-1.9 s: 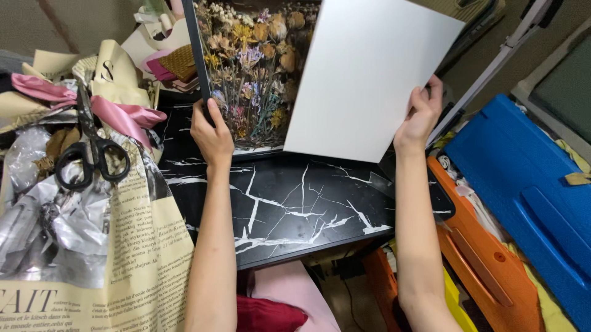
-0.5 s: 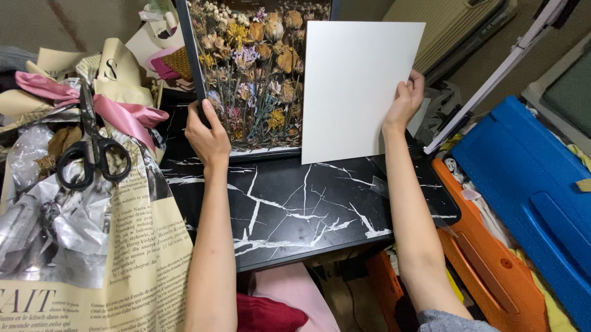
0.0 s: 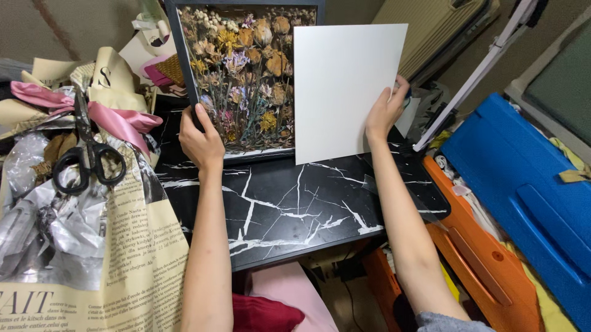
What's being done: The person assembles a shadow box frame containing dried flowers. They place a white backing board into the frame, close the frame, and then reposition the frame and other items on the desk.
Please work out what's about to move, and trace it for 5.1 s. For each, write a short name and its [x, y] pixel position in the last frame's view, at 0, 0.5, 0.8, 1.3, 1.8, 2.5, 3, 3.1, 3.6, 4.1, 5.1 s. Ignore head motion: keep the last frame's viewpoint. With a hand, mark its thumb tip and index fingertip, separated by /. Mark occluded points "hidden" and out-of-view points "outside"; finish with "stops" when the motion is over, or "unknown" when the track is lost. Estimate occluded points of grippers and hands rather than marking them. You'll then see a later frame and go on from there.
black shadow box frame with dried flowers: [248, 79] [248, 79] [249, 80] [249, 80] [249, 80] [249, 80] [248, 84] [250, 84] [254, 87] [236, 87] [260, 96]
white backing board: [344, 90] [339, 96] [339, 97] [339, 99] [339, 99] [339, 99] [329, 106] [329, 107] [364, 135] [366, 152] [376, 220]
left hand: [198, 105]/[199, 106] [199, 106]/[199, 105] [199, 106]/[199, 105] [251, 113]/[221, 90] [265, 116]/[244, 90] [220, 99]/[181, 83] [194, 93]/[202, 97] [196, 92]/[201, 95] [199, 90]/[204, 101] [172, 89]/[188, 105] [184, 88]/[209, 113]
right hand: [389, 90]/[395, 78] [382, 104]/[389, 92] [379, 105]/[391, 93] [319, 106]/[339, 81] [276, 120]/[281, 91] [294, 92]/[318, 62] [376, 87]/[391, 74] [375, 91]/[386, 76] [412, 114]/[427, 92] [403, 137]/[424, 116] [333, 95]/[311, 90]

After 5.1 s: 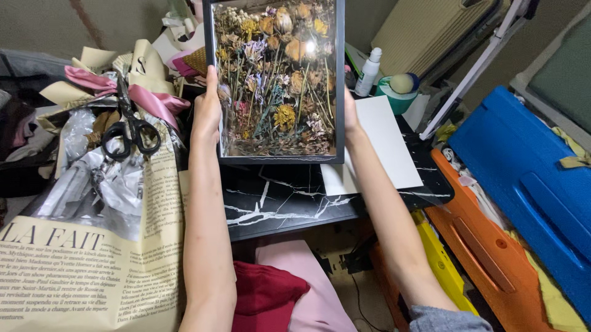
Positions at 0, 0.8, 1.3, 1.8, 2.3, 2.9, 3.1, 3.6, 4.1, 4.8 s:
black shadow box frame with dried flowers: [276, 79] [282, 76] [307, 89] [310, 96] [296, 102] [308, 127] [305, 139] [333, 124] [358, 105] [353, 115]
white backing board: [376, 145] [376, 145] [376, 145] [376, 145] [376, 145] [376, 145] [376, 145] [376, 145] [376, 145] [355, 170]
left hand: [210, 69]/[230, 94] [214, 67]/[235, 92] [254, 101]/[268, 114] [284, 125]/[309, 139] [302, 130]/[320, 136] [207, 125]/[241, 118] [222, 112]/[233, 109] [264, 124]/[263, 122] [313, 137]/[307, 122] [318, 111]/[311, 95]
right hand: [342, 79]/[323, 76] [328, 94]/[307, 84] [338, 83]/[321, 81] [310, 99]/[296, 105] [312, 106]/[301, 116] [337, 103]/[325, 110] [339, 102]/[331, 105] [372, 89]/[368, 91] [394, 78]/[380, 87] [389, 84]/[381, 89]

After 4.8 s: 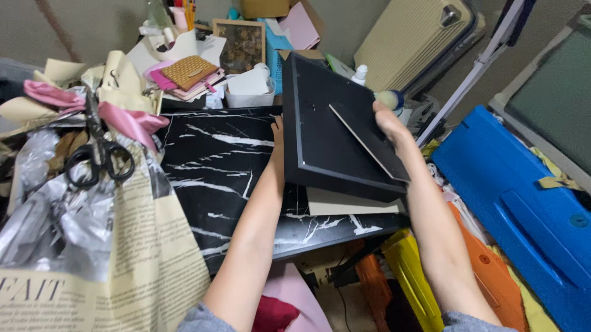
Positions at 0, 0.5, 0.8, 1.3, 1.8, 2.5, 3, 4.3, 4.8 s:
black shadow box frame with dried flowers: [340, 129] [340, 137] [322, 138] [279, 163] [284, 161] stops
white backing board: [346, 201] [347, 210] [254, 149] [257, 240] [282, 227] [279, 220] hidden hidden hidden
left hand: [304, 125]/[297, 109] [301, 118]/[295, 107] [254, 121]/[250, 114] [220, 128]/[221, 126] [225, 120]/[216, 114] [220, 101]/[228, 108] [226, 101]/[233, 105] [228, 109]/[229, 103] [225, 109]/[226, 101]
right hand: [377, 99]/[368, 103] [376, 104]/[365, 107] [357, 103]/[350, 105] [318, 117]/[318, 118] [321, 114]/[321, 113] [319, 112]/[318, 112] [323, 109]/[322, 109] [320, 114]/[323, 119] [320, 115]/[324, 119]

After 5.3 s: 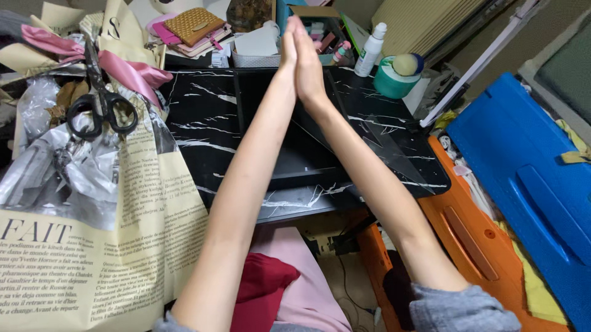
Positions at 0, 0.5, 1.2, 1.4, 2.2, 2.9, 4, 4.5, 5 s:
left hand: [287, 21]/[300, 25] [270, 59]/[261, 45] [260, 88]/[244, 72] [257, 92]/[244, 75] [256, 83]/[243, 75] [257, 79]/[244, 75] [257, 89]/[246, 75] [248, 87]/[237, 74] [236, 77]/[232, 73]
right hand: [303, 36]/[295, 20] [297, 95]/[292, 70] [287, 126]/[278, 109] [288, 124]/[275, 112] [275, 119]/[272, 93] [283, 146]/[273, 142] [270, 108]/[260, 96] [248, 80]/[243, 62] [256, 127]/[246, 105]

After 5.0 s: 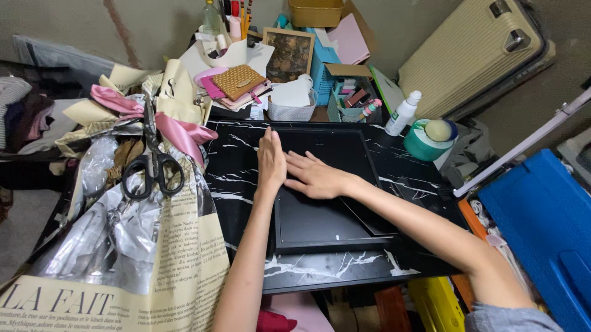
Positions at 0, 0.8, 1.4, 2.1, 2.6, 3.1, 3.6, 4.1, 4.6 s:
stack of woven tan and pink wallets: [237, 85] [237, 85] [237, 85] [241, 87] [239, 82] [239, 81] [242, 76] [283, 67] [382, 108]
left hand: [273, 135]/[268, 127] [279, 137]/[273, 130] [286, 133]/[274, 126] [232, 88]/[221, 75] [244, 85]/[217, 77] [236, 86]/[209, 84] [234, 78]/[202, 84] [274, 40]/[276, 54] [384, 99]/[379, 100]
right hand: [288, 186]/[280, 162] [292, 229]/[283, 195] [304, 191]/[313, 197] [273, 79]/[274, 86] [256, 74]/[256, 85] [253, 76]/[257, 83] [246, 72]/[264, 67] [296, 52]/[293, 50] [389, 93]/[381, 95]

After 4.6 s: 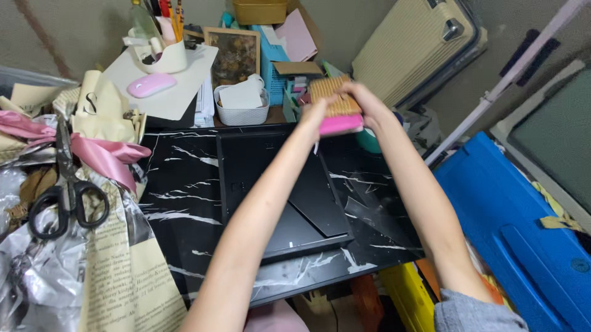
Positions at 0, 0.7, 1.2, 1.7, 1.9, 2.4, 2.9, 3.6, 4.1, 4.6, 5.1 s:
stack of woven tan and pink wallets: [334, 105] [347, 142] [343, 144] [347, 147] [345, 143] [341, 141] stops
left hand: [335, 96]/[331, 96] [349, 137]/[315, 145] [362, 147]/[322, 130] [348, 183]/[344, 128] [344, 174]/[343, 126] [339, 171]/[341, 125] [339, 171]/[338, 122] [340, 170]/[339, 123] [339, 171]/[341, 120] [261, 93]/[241, 78] [182, 90]/[147, 69]
right hand: [338, 90]/[331, 91] [352, 133]/[347, 130] [350, 141]/[354, 141] [363, 94]/[367, 86] [360, 92]/[366, 70] [364, 96]/[364, 85] [368, 96]/[365, 85] [375, 102]/[380, 105] [378, 95]/[396, 95] [329, 80]/[346, 46] [292, 95]/[299, 67]

